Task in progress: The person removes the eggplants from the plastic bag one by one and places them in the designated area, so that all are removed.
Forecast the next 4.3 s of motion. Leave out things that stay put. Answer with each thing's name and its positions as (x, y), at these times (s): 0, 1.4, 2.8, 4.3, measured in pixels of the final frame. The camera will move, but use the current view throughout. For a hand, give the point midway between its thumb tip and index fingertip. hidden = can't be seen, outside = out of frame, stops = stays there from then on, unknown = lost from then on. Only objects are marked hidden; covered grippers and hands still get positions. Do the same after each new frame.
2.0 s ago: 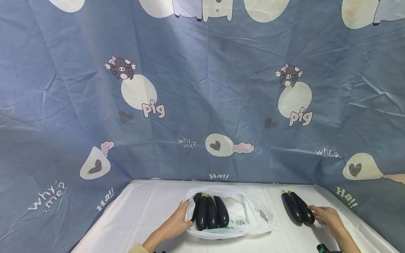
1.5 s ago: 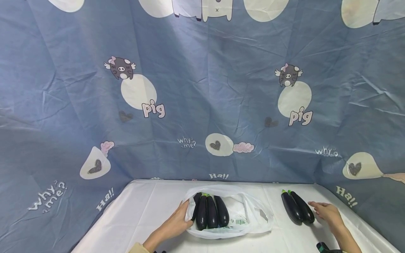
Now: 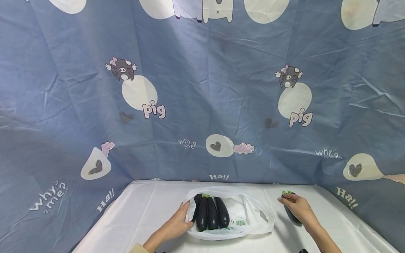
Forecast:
right hand: (276, 195) (250, 205) (223, 209) (221, 212)

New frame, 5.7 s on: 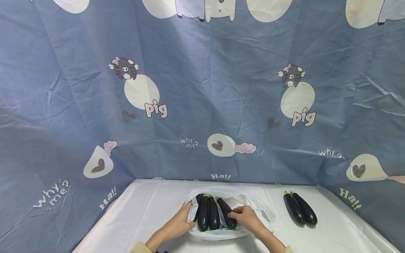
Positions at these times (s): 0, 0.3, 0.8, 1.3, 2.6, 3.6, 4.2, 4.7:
dark purple eggplant: (227, 213) (229, 214) (234, 216) (242, 213) (276, 199) (308, 194) (313, 198) (319, 206)
right hand: (227, 214) (229, 215) (234, 216) (243, 214) (278, 199) (310, 196) (315, 201) (319, 210)

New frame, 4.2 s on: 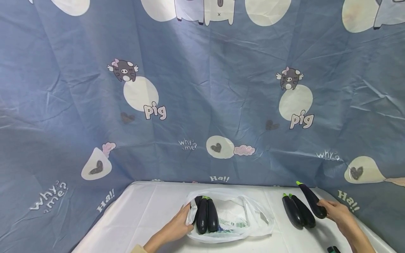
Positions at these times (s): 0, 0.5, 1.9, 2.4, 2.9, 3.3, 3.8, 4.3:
dark purple eggplant: (312, 200) (318, 208) hidden (315, 213) stops
right hand: (314, 203) (317, 212) unknown

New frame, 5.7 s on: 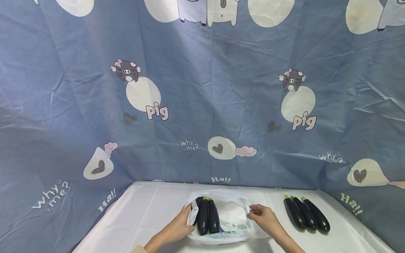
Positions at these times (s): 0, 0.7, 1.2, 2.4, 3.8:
dark purple eggplant: (213, 216) (213, 216) (213, 216) (215, 216) (230, 221)
right hand: (244, 211) (223, 211) (212, 215) (213, 218) (230, 223)

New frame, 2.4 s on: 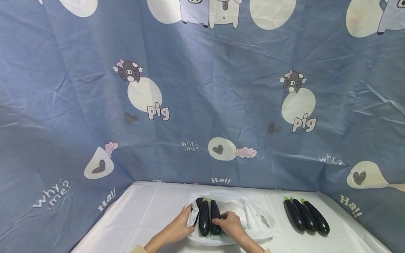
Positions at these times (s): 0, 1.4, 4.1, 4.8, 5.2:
dark purple eggplant: (215, 216) (230, 222) (321, 201) (330, 210) (332, 216)
right hand: (212, 219) (230, 224) (319, 204) (333, 218) (336, 225)

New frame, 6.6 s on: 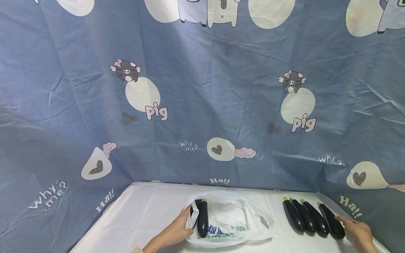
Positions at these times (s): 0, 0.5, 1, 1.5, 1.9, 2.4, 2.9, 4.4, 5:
right hand: (336, 223) (332, 209) (310, 202) (284, 201) (269, 205) (255, 207) (242, 207) (202, 220) (200, 223)

